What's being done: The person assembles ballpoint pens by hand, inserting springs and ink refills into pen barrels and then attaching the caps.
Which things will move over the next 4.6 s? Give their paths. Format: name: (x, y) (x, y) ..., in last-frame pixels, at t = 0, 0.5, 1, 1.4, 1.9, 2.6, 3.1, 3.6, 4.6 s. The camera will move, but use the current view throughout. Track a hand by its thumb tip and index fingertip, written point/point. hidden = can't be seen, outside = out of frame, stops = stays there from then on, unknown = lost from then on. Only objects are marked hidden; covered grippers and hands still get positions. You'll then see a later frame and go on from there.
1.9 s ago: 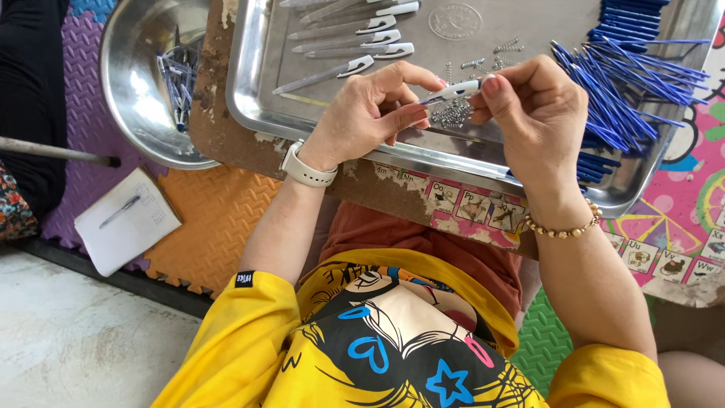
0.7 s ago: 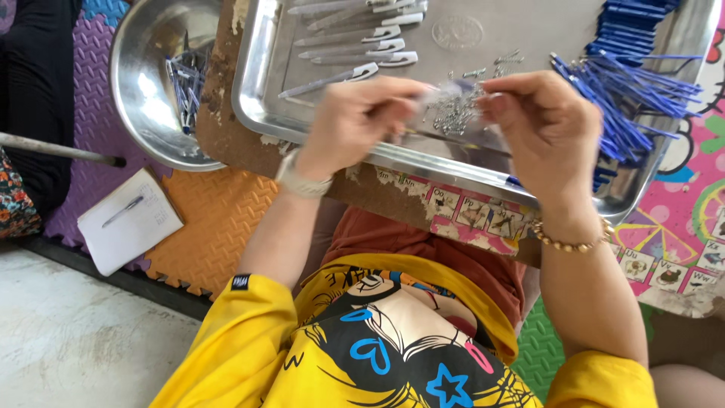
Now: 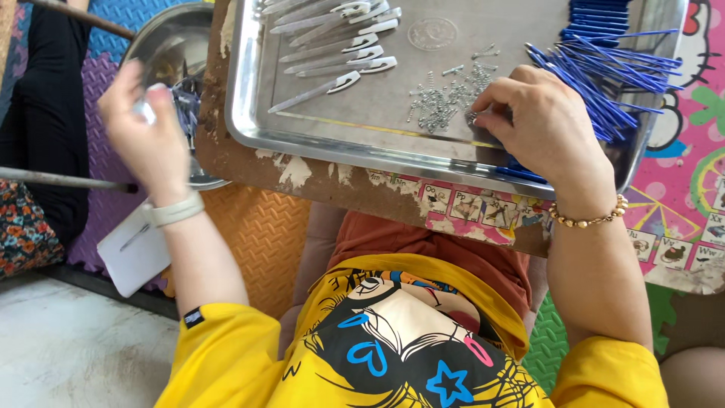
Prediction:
clear pen barrel with white clip: (315, 93) (333, 94) (398, 115) (411, 125) (412, 136) (401, 106) (406, 113) (416, 128) (404, 121)
small metal spring: hidden hidden (469, 117) (448, 120) hidden hidden hidden hidden hidden
thin blue ink refill: hidden hidden hidden hidden hidden (533, 105) (481, 115) (488, 122) hidden
left hand: (157, 94)/(137, 68) (353, 91)/(337, 89) (423, 122)/(427, 106) (425, 129)/(437, 114) (427, 137)/(442, 126) (412, 118)/(427, 93) (416, 122)/(433, 101) (424, 134)/(443, 117) (418, 127)/(435, 109)
right hand: (481, 119)/(481, 111) (479, 132)/(484, 129) (475, 116)/(473, 111) (459, 121)/(449, 116) (445, 145)/(452, 126) (544, 112)/(551, 110) (489, 120)/(484, 119) (456, 123)/(462, 114) (484, 119)/(486, 115)

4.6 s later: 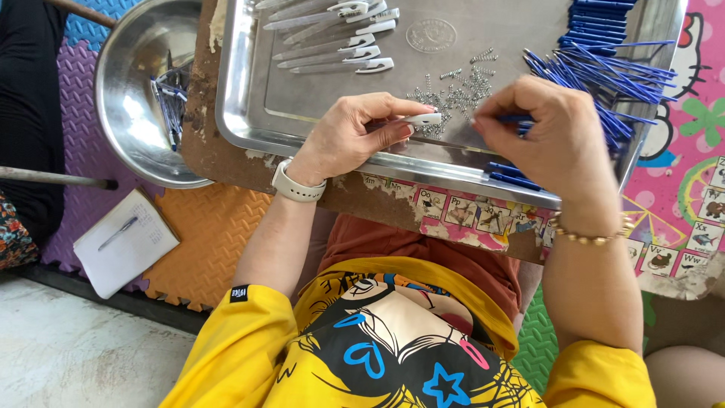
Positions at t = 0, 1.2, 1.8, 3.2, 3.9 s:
clear pen barrel with white clip: (399, 121) (403, 113) (414, 105) (112, 77) hidden
dark blue pen cap: (512, 119) (446, 105) (457, 93) (88, 33) hidden
left hand: (413, 128)/(431, 110) (410, 118)/(421, 98) (409, 115)/(421, 98) (122, 89)/(111, 67) (256, 58)/(257, 53)
right hand: (479, 121)/(482, 117) (447, 101)/(448, 103) (469, 84)/(466, 92) (512, 64)/(512, 75) (513, 99)/(516, 97)

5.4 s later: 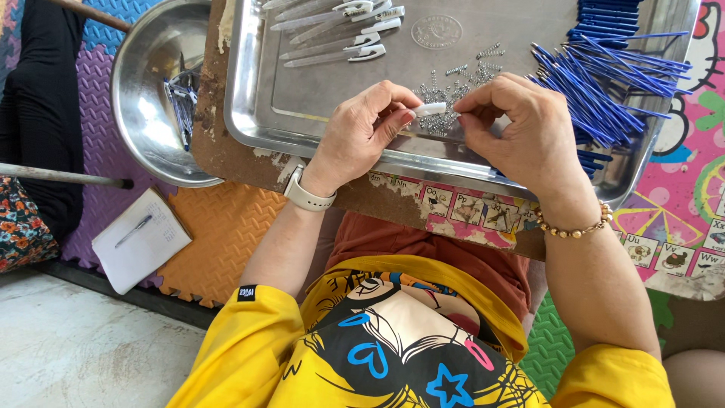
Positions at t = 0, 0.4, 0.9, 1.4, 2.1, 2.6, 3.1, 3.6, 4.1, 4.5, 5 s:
clear pen barrel with white clip: (402, 113) (403, 115) (406, 121) (396, 116) (402, 122) (402, 123) (402, 122) (407, 125) (393, 129) (377, 119) (399, 128)
thin blue ink refill: hidden hidden hidden hidden hidden hidden (492, 121) (456, 117) (455, 127) hidden hidden
dark blue pen cap: hidden hidden hidden hidden hidden hidden hidden hidden hidden (517, 149) (488, 126)
left hand: (413, 115)/(417, 108) (412, 116)/(416, 110) (415, 121)/(420, 116) (404, 120)/(412, 110) (414, 123)/(418, 119) (414, 123)/(418, 119) (414, 122)/(419, 119) (417, 127)/(422, 123) (406, 130)/(416, 122) (387, 121)/(396, 108) (415, 127)/(422, 124)
right hand: (466, 119)/(459, 111) (472, 120)/(461, 112) (459, 114)/(455, 112) (554, 106)/(561, 103) (555, 108)/(562, 109) (552, 106)/(562, 107) (484, 118)/(476, 118) (460, 116)/(463, 111) (585, 80)/(561, 74) (510, 166)/(515, 156) (474, 128)/(471, 122)

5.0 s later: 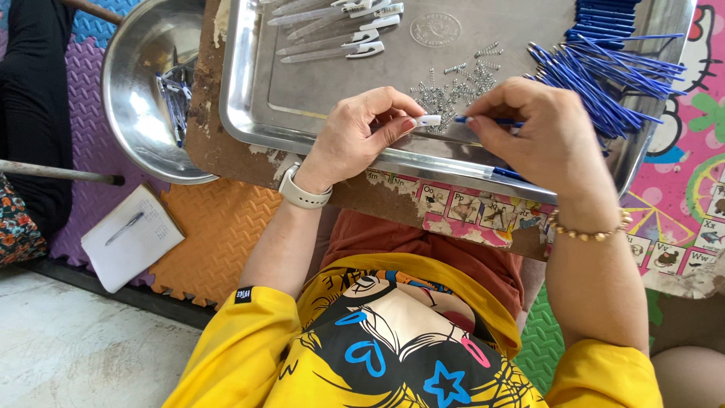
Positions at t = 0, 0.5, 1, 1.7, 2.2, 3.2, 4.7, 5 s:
clear pen barrel with white clip: (399, 122) (402, 121) (400, 115) (401, 116) (415, 109) (422, 105) hidden hidden
clear pen barrel with white clip: (332, 54) (332, 54) (332, 54) (332, 54) (332, 54) (332, 54) (332, 54) (354, 59)
dark blue pen cap: (487, 121) (463, 114) (457, 100) (442, 110) (457, 95) (468, 90) hidden hidden
left hand: (415, 121)/(422, 118) (414, 121)/(421, 117) (407, 120)/(416, 108) (409, 119)/(417, 109) (409, 120)/(424, 99) (407, 117)/(423, 106) (329, 57)/(324, 49) (361, 69)/(350, 57)
right hand: (474, 123)/(471, 117) (460, 111)/(450, 110) (468, 98)/(475, 91) (441, 110)/(451, 108) (454, 97)/(460, 95) (471, 86)/(475, 88) (558, 40)/(562, 50) (502, 83)/(504, 77)

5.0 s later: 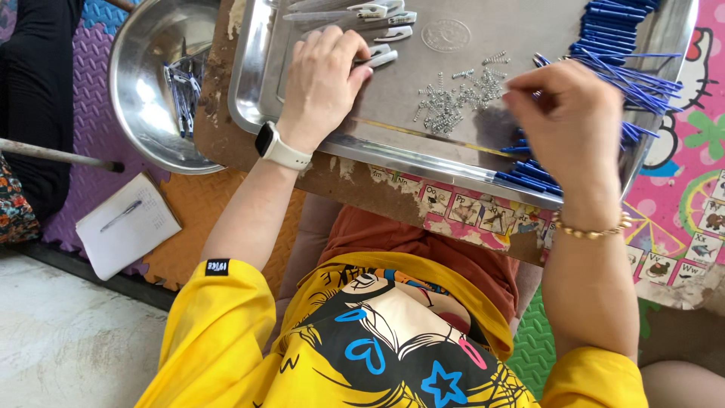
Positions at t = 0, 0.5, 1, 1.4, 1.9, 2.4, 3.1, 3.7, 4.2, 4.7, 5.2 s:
clear pen barrel with white clip: (365, 61) (395, 91) (403, 110) (405, 114) (407, 123) (382, 103) (399, 115) (405, 119) (400, 125) (384, 114) (396, 120)
small metal spring: hidden (476, 107) (475, 110) (452, 115) hidden hidden hidden hidden hidden hidden hidden
thin blue ink refill: hidden hidden hidden hidden hidden hidden (529, 115) (450, 117) (452, 122) hidden hidden
left hand: (371, 72)/(361, 59) (404, 92)/(400, 92) (406, 109)/(405, 106) (411, 114)/(408, 110) (415, 124)/(415, 117) (388, 104)/(389, 97) (408, 116)/(406, 113) (413, 122)/(412, 118) (406, 128)/(409, 122) (389, 119)/(392, 109) (406, 126)/(405, 117)
right hand: (508, 93)/(510, 86) (483, 111)/(487, 100) (486, 111)/(488, 108) (463, 121)/(456, 116) (451, 130)/(454, 115) (562, 76)/(571, 74) (507, 114)/(499, 108) (453, 114)/(453, 111) (528, 88)/(527, 72) (536, 140)/(540, 128) (538, 139)/(543, 136)

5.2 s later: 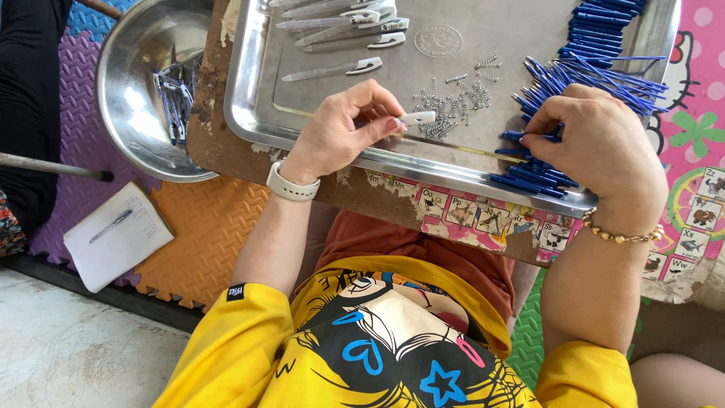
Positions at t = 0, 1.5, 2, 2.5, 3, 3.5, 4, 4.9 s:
clear pen barrel with white clip: (392, 121) (385, 124) (393, 125) (415, 118) (401, 113) (236, 95) (88, 95) hidden
clear pen barrel with white clip: (332, 71) (332, 71) (332, 71) (332, 71) (332, 71) (332, 71) (332, 71) (378, 87)
dark blue pen cap: (528, 137) (449, 106) (434, 116) (459, 101) (442, 89) hidden hidden hidden
left hand: (401, 128)/(400, 118) (402, 125)/(412, 113) (405, 127)/(414, 110) (403, 131)/(421, 109) (393, 125)/(406, 115) (218, 86)/(238, 96) (90, 86)/(60, 59) (384, 78)/(387, 80)
right hand: (529, 139)/(534, 135) (469, 103)/(472, 92) (433, 115)/(438, 111) (462, 102)/(468, 99) (480, 92)/(483, 92) (483, 91)/(489, 93) (487, 86)/(491, 88) (553, 98)/(557, 98)

